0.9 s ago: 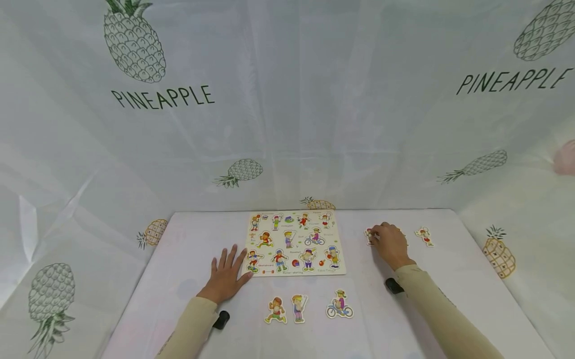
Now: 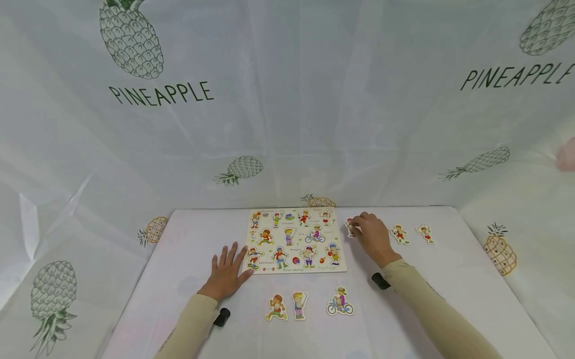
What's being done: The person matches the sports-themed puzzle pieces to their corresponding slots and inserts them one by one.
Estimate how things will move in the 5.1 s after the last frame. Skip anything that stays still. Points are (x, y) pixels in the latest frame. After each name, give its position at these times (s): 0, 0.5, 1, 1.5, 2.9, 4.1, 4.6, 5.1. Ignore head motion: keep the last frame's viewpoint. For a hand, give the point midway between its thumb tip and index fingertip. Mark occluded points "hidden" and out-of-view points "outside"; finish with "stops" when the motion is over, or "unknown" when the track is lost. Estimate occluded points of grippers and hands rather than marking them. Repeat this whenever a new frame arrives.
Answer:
green-shirted racket player puzzle piece: (352, 228) (323, 226) (298, 224) (280, 220) stops
right hand: (354, 230) (325, 229) (296, 226) (280, 222) (278, 220) (368, 229) (393, 235) (405, 236)

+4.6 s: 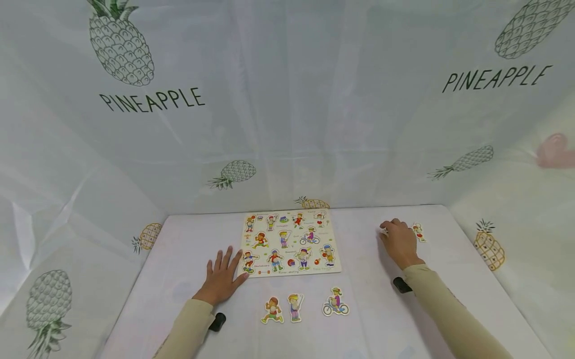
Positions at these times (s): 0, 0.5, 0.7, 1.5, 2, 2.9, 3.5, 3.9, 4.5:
red-shirted soccer player puzzle piece: (392, 233) (391, 231) (391, 232) (368, 228) (345, 227) (309, 223) (298, 221) stops
right hand: (386, 235) (398, 236) (399, 235) (375, 229) (350, 227) (311, 223) (299, 221) (298, 221) (306, 218)

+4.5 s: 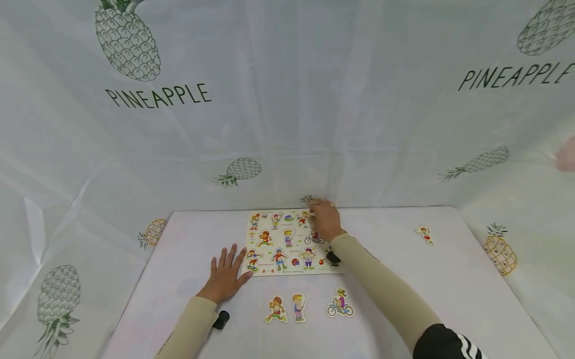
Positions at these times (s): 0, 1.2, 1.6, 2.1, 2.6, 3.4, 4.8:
child in red shorts puzzle piece: (425, 235) hidden (427, 234) (427, 233) (427, 233) (400, 231) (339, 224)
right hand: (312, 217) (412, 235) (433, 237) (435, 237) (434, 237) (407, 232) (339, 226)

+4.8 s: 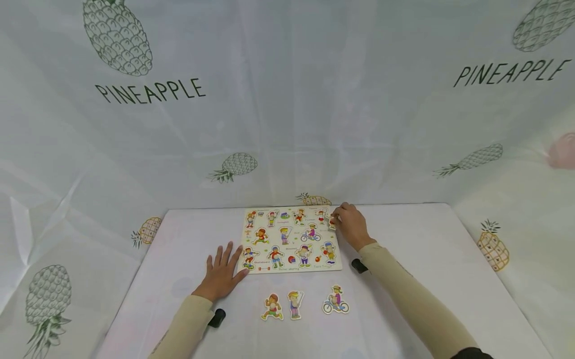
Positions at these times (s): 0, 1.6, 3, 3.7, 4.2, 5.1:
child in red shorts puzzle piece: (335, 220) (323, 213) stops
right hand: (335, 222) (323, 214) (323, 216) (322, 218) (328, 221) (338, 287)

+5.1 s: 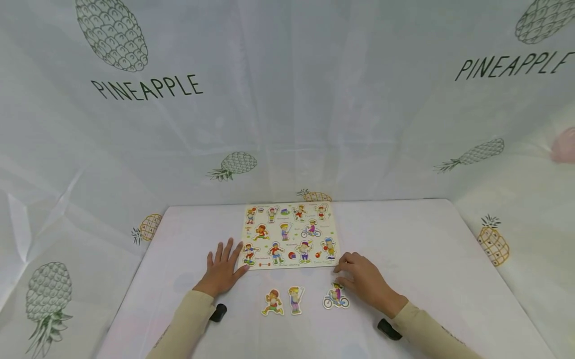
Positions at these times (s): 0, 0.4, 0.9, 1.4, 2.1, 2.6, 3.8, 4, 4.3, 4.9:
cyclist puzzle piece: (336, 297) (335, 298) (334, 296) (329, 254) (313, 231) stops
purple-clad golfer puzzle piece: (296, 301) (296, 301) (296, 301) (296, 301) (296, 301) (296, 301) (296, 301) (295, 301) (296, 300) (294, 276)
right hand: (338, 283) (337, 305) (336, 299) (331, 259) (314, 235) (310, 233) (294, 300) (293, 308) (293, 308) (294, 281)

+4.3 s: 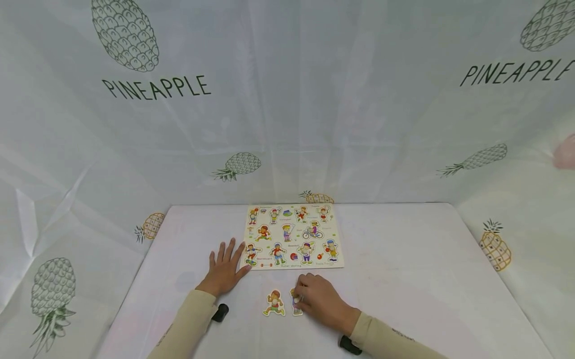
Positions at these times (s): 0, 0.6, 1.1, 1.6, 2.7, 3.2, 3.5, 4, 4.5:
purple-clad golfer puzzle piece: (297, 301) (296, 277) (290, 252) (287, 236) stops
right hand: (295, 308) (296, 282) (289, 256) (287, 239) (286, 235) (285, 234) (286, 235) (285, 246) (278, 300)

